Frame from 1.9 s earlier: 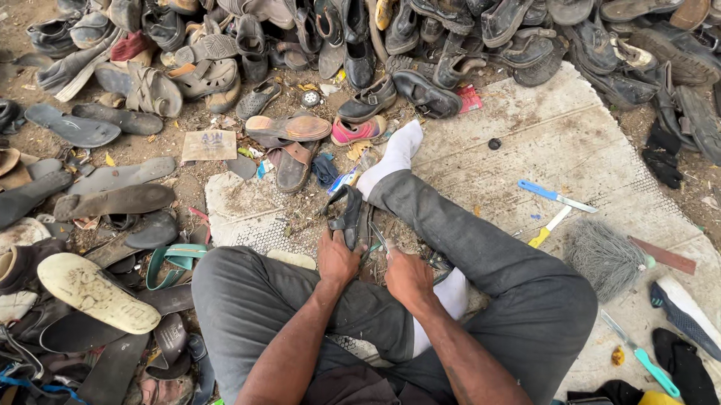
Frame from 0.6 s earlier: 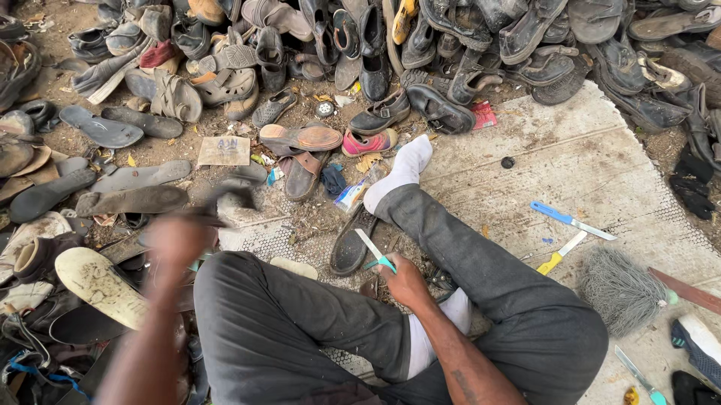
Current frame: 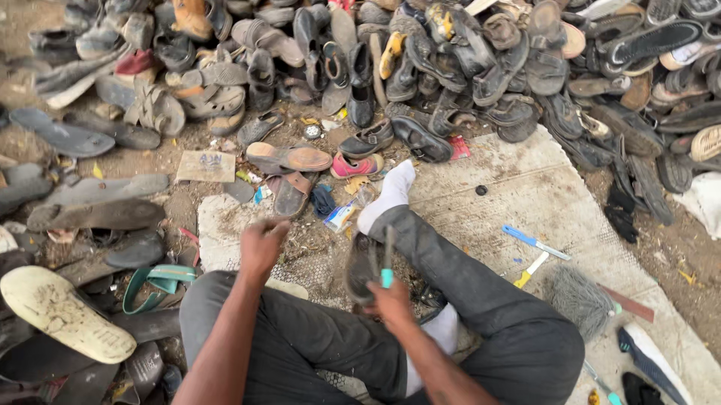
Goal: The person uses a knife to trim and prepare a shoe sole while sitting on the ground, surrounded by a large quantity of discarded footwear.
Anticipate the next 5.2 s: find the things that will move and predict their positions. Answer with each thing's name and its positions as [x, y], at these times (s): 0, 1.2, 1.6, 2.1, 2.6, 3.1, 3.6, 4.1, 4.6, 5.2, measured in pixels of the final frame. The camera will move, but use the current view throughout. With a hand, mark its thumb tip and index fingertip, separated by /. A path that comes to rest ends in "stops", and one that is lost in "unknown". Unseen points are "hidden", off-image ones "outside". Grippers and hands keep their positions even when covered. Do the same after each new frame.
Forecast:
teal-handled knife: [388, 264] [409, 296] [406, 292] [406, 289] [395, 290] [393, 289] [369, 275] [370, 284] [361, 270] [368, 297]
dark brown sandal sole: [292, 196] [307, 224] [319, 219] [328, 226] [348, 242] [348, 249] [345, 253] stops
brown leather sandal strap: [294, 183] [303, 235] [318, 234] [326, 240] [342, 249] [341, 260] [345, 269] [347, 268] [344, 268] [339, 267]
left hand: [286, 227]/[283, 222] [310, 261]/[311, 239] [340, 243]/[309, 205] [350, 255]/[329, 217] [366, 289]/[363, 257] [355, 266]/[351, 253] [355, 272]/[345, 271] [353, 269]/[343, 268] [349, 269]/[341, 267] [345, 260]/[340, 261]
right hand: [369, 287]/[373, 288] [400, 304]/[396, 317] [397, 304]/[397, 318] [399, 302]/[395, 307] [386, 304]/[387, 316] [397, 298]/[391, 310] [377, 286]/[378, 282] [373, 302]/[372, 300] [364, 277]/[364, 273] [372, 309]/[372, 304]

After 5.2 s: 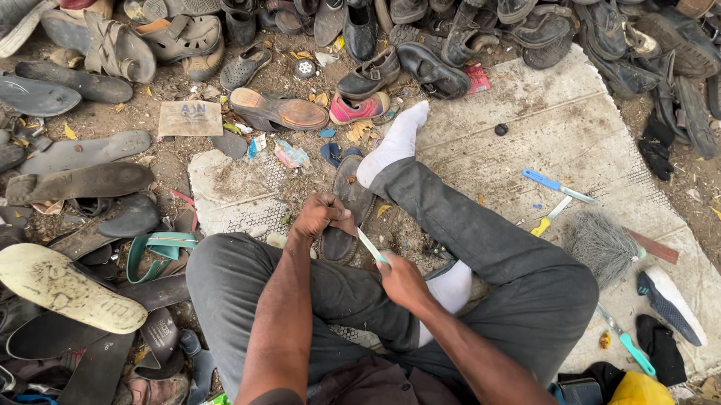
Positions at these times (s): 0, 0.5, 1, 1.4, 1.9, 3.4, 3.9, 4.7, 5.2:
teal-handled knife: [374, 250] [372, 271] [362, 245] [366, 249] [362, 244] [362, 238] [332, 204] [335, 229] [359, 224]
brown leather sandal strap: [342, 220] [341, 217] [338, 214] [340, 211] [338, 217] [327, 193] [338, 190] [287, 191] [171, 239]
left hand: [349, 212]/[344, 213] [341, 203]/[338, 207] [341, 204]/[338, 207] [337, 200]/[334, 205] [331, 191]/[332, 195] [321, 194]/[314, 206] [318, 197]/[317, 207] [277, 182]/[275, 169] [316, 183]/[306, 200]
right hand: [378, 262]/[379, 257] [379, 284]/[378, 278] [364, 253]/[366, 248] [370, 264]/[372, 260] [366, 254]/[367, 253] [368, 253]/[365, 241] [337, 207]/[330, 198] [340, 241]/[336, 229] [360, 245]/[358, 227]

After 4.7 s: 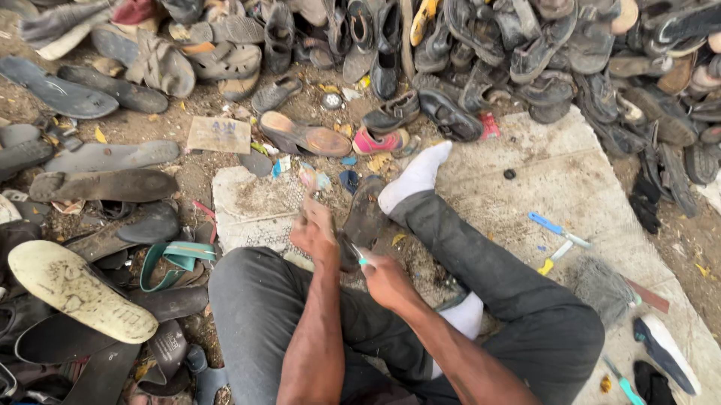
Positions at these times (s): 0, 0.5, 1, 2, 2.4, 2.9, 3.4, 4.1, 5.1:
teal-handled knife: [359, 256] [383, 254] [417, 258] [439, 235] [433, 226] [442, 234] [428, 224] [429, 227] [409, 281]
dark brown sandal sole: [363, 219] [363, 219] [371, 217] [396, 261] [395, 263] [404, 257] [392, 248] [394, 239] [369, 237]
brown leather sandal strap: [319, 216] [200, 254] stops
left hand: [313, 207]/[312, 194] [342, 210]/[328, 225] [360, 243]/[344, 234] [410, 278]/[384, 267] [401, 272]/[384, 270] [413, 253]/[394, 257] [390, 232]/[373, 236] [397, 208]/[374, 221] [371, 206]/[345, 225]
right hand: [364, 268]/[359, 256] [384, 275]/[382, 257] [418, 276]/[420, 259] [437, 251]/[428, 249] [428, 242]/[417, 244] [436, 252]/[436, 255] [420, 225]/[427, 215] [433, 249]/[431, 229] [416, 304]/[421, 280]

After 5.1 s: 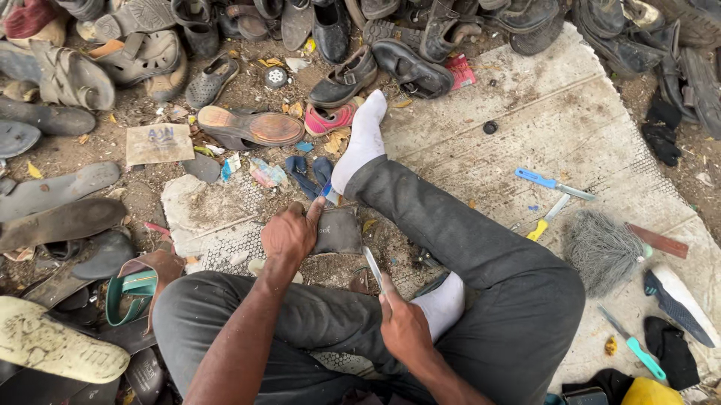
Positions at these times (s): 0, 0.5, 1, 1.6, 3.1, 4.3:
teal-handled knife: [375, 272] [394, 227] [356, 239] [359, 209] [368, 246] [353, 212]
dark brown sandal sole: [330, 231] [342, 231] [318, 240] [330, 226] [335, 220] [337, 214]
left hand: [323, 200]/[302, 222] [336, 202]/[312, 217] [298, 220]/[274, 238] [313, 194]/[297, 215] [303, 191]/[301, 218] [303, 190]/[311, 210]
right hand: [384, 296]/[388, 269] [394, 247]/[401, 222] [360, 258]/[362, 236] [360, 222]/[360, 205] [385, 289]/[383, 258] [356, 243]/[361, 217]

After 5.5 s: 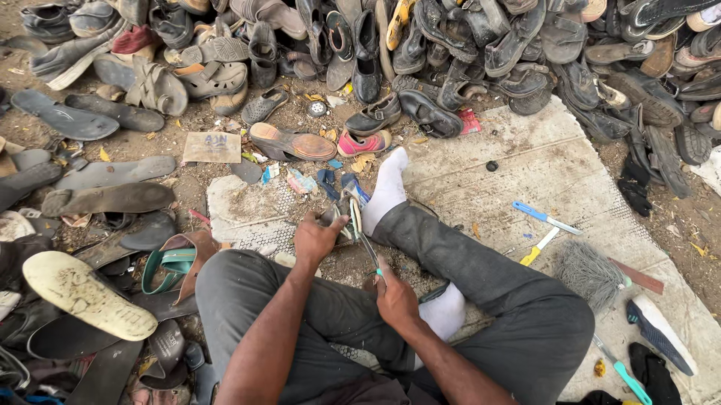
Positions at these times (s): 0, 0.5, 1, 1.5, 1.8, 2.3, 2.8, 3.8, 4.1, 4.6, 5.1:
teal-handled knife: [373, 259] [389, 269] [385, 277] [351, 255] [348, 286] [394, 279] [399, 275] [408, 267] [386, 240] [379, 265] [377, 278]
dark brown sandal sole: [344, 219] [344, 221] [340, 223] [336, 233] [336, 232] [345, 229] [345, 231] [355, 224] [356, 225] [354, 225] [355, 219]
insole piece with greenish underside: [333, 220] [334, 226] [329, 230] [321, 241] [322, 241] [335, 235] [332, 245] [352, 247] [354, 245] [352, 244] [339, 229]
left hand: [346, 218]/[318, 218] [330, 225]/[324, 234] [337, 220]/[335, 236] [331, 232]/[329, 241] [330, 224]/[327, 240] [354, 238]/[323, 240] [353, 252]/[356, 228] [382, 225]/[363, 217] [363, 235]/[358, 232] [361, 234]/[358, 226] [342, 211]/[341, 222]
right hand: [377, 278]/[381, 255] [390, 286]/[395, 262] [386, 297]/[387, 274] [352, 262]/[352, 250] [354, 301]/[355, 284] [395, 295]/[398, 276] [401, 293]/[401, 277] [410, 284]/[412, 265] [389, 248]/[390, 236] [382, 274]/[381, 257] [382, 292]/[382, 279]

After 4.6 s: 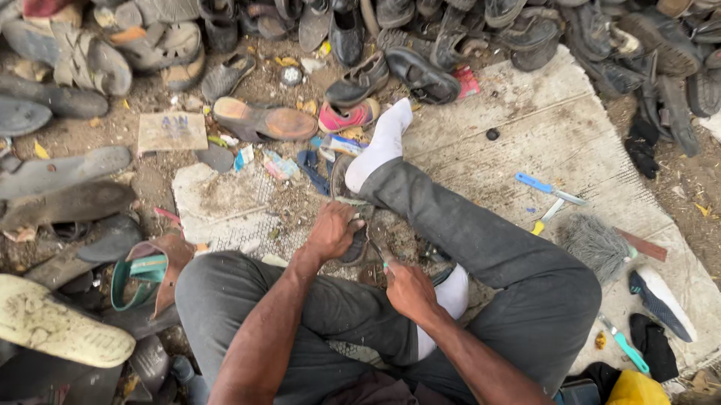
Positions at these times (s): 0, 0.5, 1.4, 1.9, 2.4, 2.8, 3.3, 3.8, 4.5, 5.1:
teal-handled knife: [382, 258] [380, 270] [332, 212] [345, 266] [402, 244] [404, 242] [416, 230] [412, 235] [411, 237] [398, 249]
dark brown sandal sole: [350, 211] [352, 205] [349, 206] [356, 211] [356, 211] [356, 211] [317, 218] [326, 205] [362, 223] [366, 225]
insole piece with greenish underside: [351, 236] [336, 220] [318, 221] [255, 230] [124, 355] hidden hidden hidden hidden hidden
left hand: [360, 224]/[357, 216] [338, 200]/[337, 212] [324, 214]/[304, 214] [234, 210]/[210, 219] [90, 311]/[71, 309] [342, 234]/[291, 219] [298, 223]/[328, 197] [368, 231]/[331, 207] [383, 248]/[365, 231] [392, 253]/[371, 232]
right hand: [386, 268]/[384, 249] [387, 286]/[386, 270] [348, 233]/[340, 211] [367, 283]/[353, 267] [411, 261]/[411, 241] [408, 259]/[406, 240] [419, 250]/[419, 231] [416, 255]/[414, 235] [416, 256]/[415, 238] [401, 261]/[400, 246]

